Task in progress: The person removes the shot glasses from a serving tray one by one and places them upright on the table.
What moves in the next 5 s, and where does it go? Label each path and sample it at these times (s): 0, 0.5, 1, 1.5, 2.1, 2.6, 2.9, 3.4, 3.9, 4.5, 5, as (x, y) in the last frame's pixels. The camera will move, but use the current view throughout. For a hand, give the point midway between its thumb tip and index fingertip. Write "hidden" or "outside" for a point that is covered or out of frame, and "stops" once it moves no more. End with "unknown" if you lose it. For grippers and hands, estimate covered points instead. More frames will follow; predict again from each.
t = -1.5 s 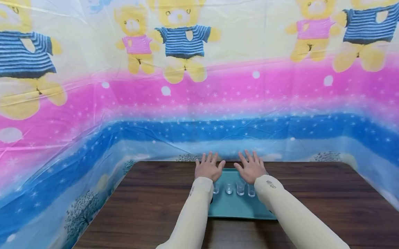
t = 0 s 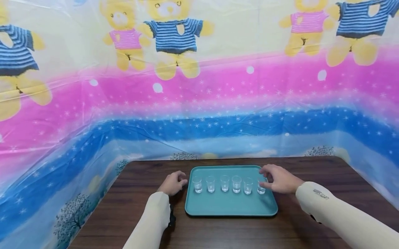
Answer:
clear shot glass: (261, 187) (261, 186) (263, 174) (271, 164) stops
clear shot glass: (247, 187) (247, 187) (247, 187) (247, 187) (247, 187) (247, 187) (247, 187) (248, 187) (255, 175) (270, 169) (273, 173)
right hand: (252, 176) (255, 178) (257, 169) (265, 160) (264, 161) (254, 163) (247, 167) (242, 177) (248, 170) (264, 164) (266, 166)

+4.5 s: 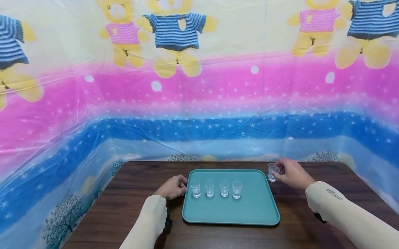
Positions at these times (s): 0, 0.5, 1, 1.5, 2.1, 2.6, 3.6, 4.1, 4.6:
clear shot glass: (237, 190) (237, 190) (237, 190) (237, 190) (237, 190) (237, 190) (265, 178) (277, 181) (279, 184)
right hand: (266, 168) (269, 171) (263, 168) (244, 175) (231, 182) (230, 183) (257, 172) (268, 174) (270, 177)

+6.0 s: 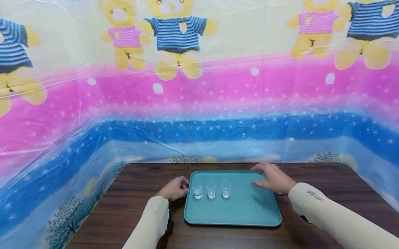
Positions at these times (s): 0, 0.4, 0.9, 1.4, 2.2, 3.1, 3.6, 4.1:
clear shot glass: (226, 190) (226, 190) (226, 190) (226, 190) (242, 183) (273, 181) (280, 188) (282, 191)
right hand: (245, 174) (228, 177) (220, 181) (220, 183) (234, 178) (264, 175) (272, 180) (273, 183)

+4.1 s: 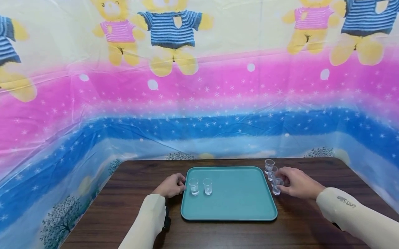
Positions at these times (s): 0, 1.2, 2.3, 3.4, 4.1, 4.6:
clear shot glass: (208, 187) (208, 187) (208, 187) (208, 187) (221, 184) (242, 182)
right hand: (268, 179) (259, 173) (215, 173) (202, 181) (214, 178) (234, 176)

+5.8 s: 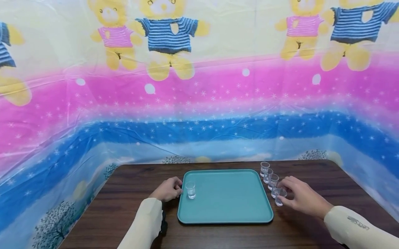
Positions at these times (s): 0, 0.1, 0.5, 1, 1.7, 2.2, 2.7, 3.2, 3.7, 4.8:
clear shot glass: (191, 191) (191, 191) (191, 191) (191, 191) (191, 191) (191, 191) (191, 191) (191, 191) (192, 191) (235, 182)
right hand: (270, 190) (270, 190) (270, 190) (267, 183) (245, 179) (224, 180) (207, 181) (188, 183) (185, 184) (226, 178)

